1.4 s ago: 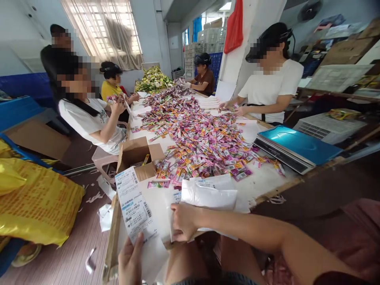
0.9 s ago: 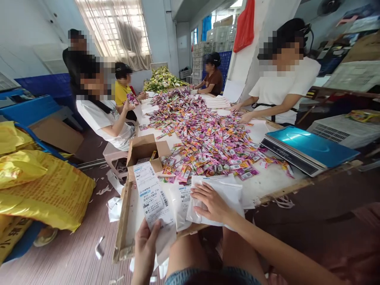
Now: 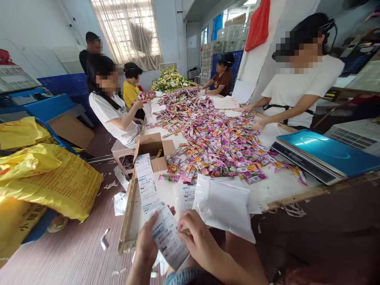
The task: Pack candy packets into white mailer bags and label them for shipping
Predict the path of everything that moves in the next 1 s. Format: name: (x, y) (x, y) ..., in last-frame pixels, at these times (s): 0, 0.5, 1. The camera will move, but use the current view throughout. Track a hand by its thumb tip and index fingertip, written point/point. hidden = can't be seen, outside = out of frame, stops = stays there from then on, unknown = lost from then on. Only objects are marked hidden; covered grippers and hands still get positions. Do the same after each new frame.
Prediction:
right hand: (184, 233)/(176, 228) (174, 234)/(167, 224) (175, 233)/(170, 235)

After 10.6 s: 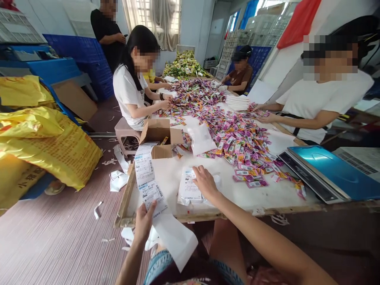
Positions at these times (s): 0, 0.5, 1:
white mailer bag: (201, 139) (201, 139) (205, 126)
right hand: (196, 179)/(192, 171) (186, 186)/(189, 173) (221, 121)/(222, 119)

